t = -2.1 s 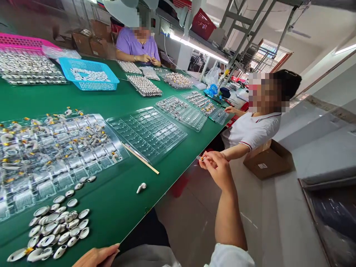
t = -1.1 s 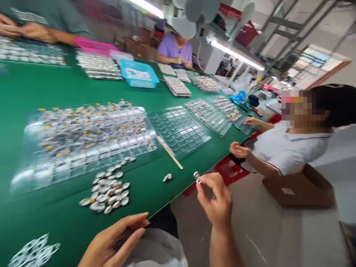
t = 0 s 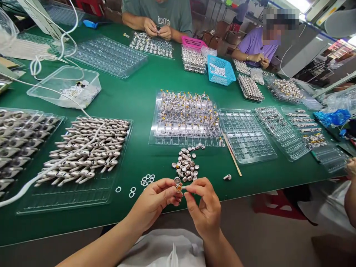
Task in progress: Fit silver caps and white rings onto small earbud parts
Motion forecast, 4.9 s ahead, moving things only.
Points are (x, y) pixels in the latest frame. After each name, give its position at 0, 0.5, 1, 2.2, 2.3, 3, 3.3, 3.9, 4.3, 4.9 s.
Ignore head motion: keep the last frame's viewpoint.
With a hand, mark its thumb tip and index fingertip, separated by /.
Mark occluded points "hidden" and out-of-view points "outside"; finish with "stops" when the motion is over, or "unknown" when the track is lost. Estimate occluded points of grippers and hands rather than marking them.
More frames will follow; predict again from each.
small silver and white earbud part: (178, 184) (182, 187) (186, 190) (187, 180) (186, 179) (186, 182) (187, 186) (184, 187) stops
left hand: (179, 189)/(178, 189) (183, 196)/(183, 190) (186, 198)/(187, 191) (189, 183)/(188, 180) (189, 182)/(187, 180) (188, 185)/(185, 181) (190, 193)/(187, 186) (187, 190)/(188, 189) (185, 189)/(188, 185) (184, 189)/(186, 187)
right hand: (190, 196)/(187, 190) (188, 194)/(187, 195) (188, 193)/(191, 195) (192, 193)/(188, 179) (192, 195)/(187, 180) (202, 191)/(198, 185) (192, 191)/(190, 191) (190, 191)/(189, 191) (195, 192)/(194, 186) (192, 191)/(187, 189)

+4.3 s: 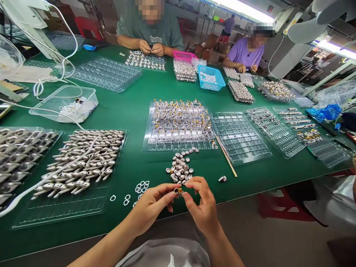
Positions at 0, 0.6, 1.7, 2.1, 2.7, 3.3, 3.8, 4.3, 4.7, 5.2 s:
small silver and white earbud part: (178, 191) (177, 191) (179, 194) (178, 192) (176, 195) (175, 196) (174, 198) (179, 194) (176, 194) (180, 194)
left hand: (177, 192)/(181, 189) (176, 192)/(179, 191) (178, 198)/(183, 194) (180, 196)/(182, 194) (175, 192)/(176, 195) (176, 193)/(176, 194) (175, 195)/(177, 195) (177, 192)/(180, 191) (177, 193)/(178, 194) (181, 194)/(184, 193)
right hand: (188, 195)/(186, 188) (184, 194)/(179, 192) (180, 194)/(184, 194) (180, 194)/(182, 195) (179, 200)/(178, 194) (179, 202)/(177, 198) (177, 204)/(176, 199) (181, 199)/(181, 193) (181, 200)/(178, 194) (186, 199)/(183, 193)

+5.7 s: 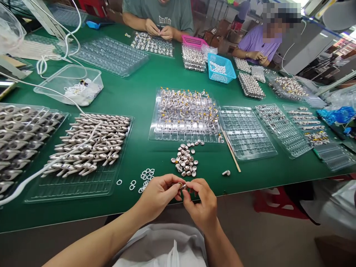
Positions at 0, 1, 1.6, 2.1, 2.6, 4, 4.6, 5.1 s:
left hand: (184, 185)/(186, 186) (184, 188)/(184, 188) (182, 189)/(183, 193) (184, 190)/(182, 194) (184, 192)/(182, 192) (184, 190)/(183, 190) (184, 188)/(180, 194) (184, 193)/(178, 199)
right hand: (188, 191)/(186, 185) (189, 190)/(186, 184) (188, 192)/(184, 184) (188, 195)/(183, 186) (187, 193)/(185, 188) (189, 193)/(184, 184) (187, 194)/(182, 185) (184, 197)/(181, 191)

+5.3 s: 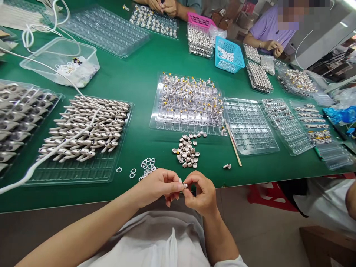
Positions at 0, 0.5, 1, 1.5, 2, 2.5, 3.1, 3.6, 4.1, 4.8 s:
left hand: (187, 186)/(179, 191) (177, 184)/(186, 183) (176, 183)/(182, 183) (174, 182)/(182, 182) (175, 184)/(182, 183) (172, 184)/(180, 182) stops
right hand: (185, 190)/(185, 187) (184, 187)/(185, 184) (183, 186)/(182, 184) (187, 188)/(184, 181) (187, 185)/(184, 180) (185, 186)/(183, 179) (184, 188)/(183, 181) stops

